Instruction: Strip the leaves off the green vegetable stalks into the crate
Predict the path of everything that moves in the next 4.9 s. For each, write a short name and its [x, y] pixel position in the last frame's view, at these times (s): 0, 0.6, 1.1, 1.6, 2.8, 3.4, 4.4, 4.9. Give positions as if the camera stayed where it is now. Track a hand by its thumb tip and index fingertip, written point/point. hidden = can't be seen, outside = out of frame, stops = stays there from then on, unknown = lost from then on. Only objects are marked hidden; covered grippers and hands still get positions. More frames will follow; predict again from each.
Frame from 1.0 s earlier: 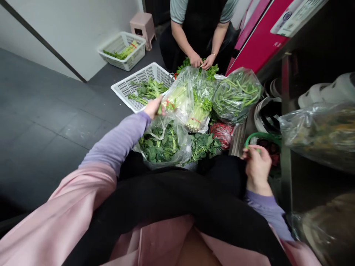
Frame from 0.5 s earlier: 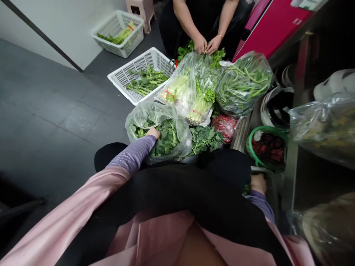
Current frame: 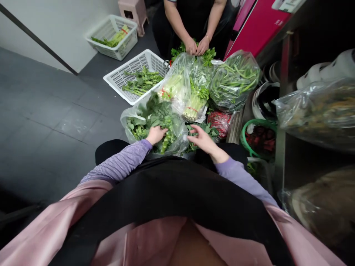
green vegetable stalk: [162, 124] [186, 130] [187, 132] [182, 130] [179, 128] [184, 132] [182, 137] [138, 78]
left hand: [168, 129]/[166, 129] [190, 145]/[185, 143] [189, 142]/[185, 141] [180, 132]/[186, 134] [175, 125]/[183, 134] [180, 137]/[184, 141] [178, 137]/[180, 150] unknown
right hand: [189, 135]/[191, 126] [188, 120]/[188, 120] [198, 120]/[196, 124] unknown

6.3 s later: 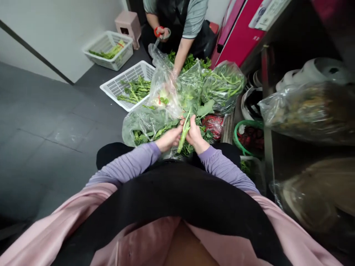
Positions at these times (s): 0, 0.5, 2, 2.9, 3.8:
left hand: [182, 120]/[183, 126] [186, 127]/[186, 134] [183, 137]/[178, 151] [182, 134]/[175, 140] [181, 134]/[180, 147]
right hand: [191, 114]/[180, 119] [191, 118]/[183, 122] [185, 124]/[187, 132] [190, 120]/[192, 127] [191, 117]/[193, 128]

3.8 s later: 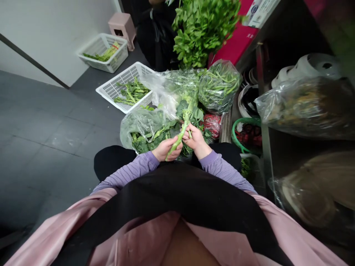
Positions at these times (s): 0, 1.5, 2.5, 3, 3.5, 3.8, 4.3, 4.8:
green vegetable stalk: hidden [166, 129] [183, 130] [176, 134] [178, 129] [174, 130] [175, 134] [179, 128]
left hand: [178, 135]/[177, 148] [164, 133]/[161, 133] [180, 143]/[175, 141] [177, 141]/[173, 141] [177, 139]/[174, 138] [173, 132]/[174, 137] [171, 132]/[176, 141] [178, 138]/[175, 139]
right hand: [187, 118]/[190, 129] [235, 139]/[234, 143] [191, 123]/[190, 128] [178, 141]/[179, 140] unknown

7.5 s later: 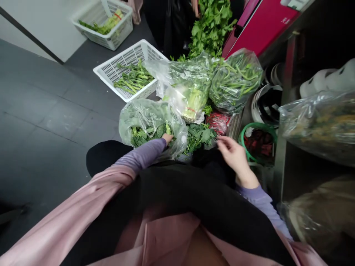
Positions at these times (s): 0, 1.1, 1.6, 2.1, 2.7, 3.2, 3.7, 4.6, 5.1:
green vegetable stalk: [168, 130] [194, 133] [186, 138] [190, 139] [181, 131] [185, 138] [167, 113] [195, 138] hidden
left hand: [174, 130]/[176, 131] [191, 146]/[186, 148] [179, 144]/[180, 156] [187, 151]/[184, 156] [173, 138]/[172, 151] [173, 144]/[170, 156] [180, 136]/[178, 132] [190, 158]/[186, 151] [154, 120]/[152, 124]
right hand: [219, 145]/[217, 140] [199, 128]/[196, 132] [203, 111]/[197, 117] unknown

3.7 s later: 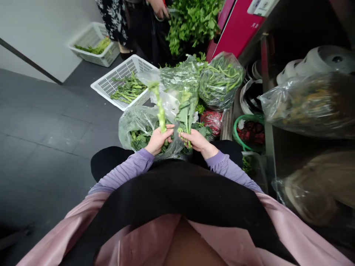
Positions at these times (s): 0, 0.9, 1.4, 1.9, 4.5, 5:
green vegetable stalk: [161, 112] [189, 132] hidden hidden hidden hidden
green vegetable stalk: hidden hidden hidden hidden [177, 127] [184, 133]
left hand: [175, 131]/[173, 129] [187, 151]/[183, 145] [151, 123]/[149, 126] [146, 145]/[146, 143] [182, 140]/[180, 143] [182, 144]/[183, 143]
right hand: [180, 133]/[180, 136] [189, 141]/[186, 141] [249, 154]/[247, 154] [244, 147]/[244, 146] [196, 122]/[192, 130] [194, 118]/[189, 124]

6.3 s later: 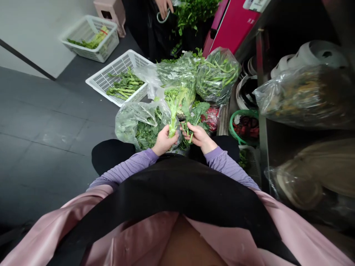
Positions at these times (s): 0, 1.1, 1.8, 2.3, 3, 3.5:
green vegetable stalk: [174, 118] [176, 119] [172, 120] [178, 121] [180, 129] [176, 129]
left hand: [181, 135]/[176, 132] [182, 134]/[179, 133] [180, 133]/[176, 132] [180, 137]/[177, 134] [177, 145]/[179, 143] [172, 137]/[175, 141]
right hand: [186, 123]/[183, 125] [181, 130]/[181, 132] [185, 129]/[191, 126] [190, 122]/[191, 120] [188, 121]/[192, 122] [187, 116]/[190, 121]

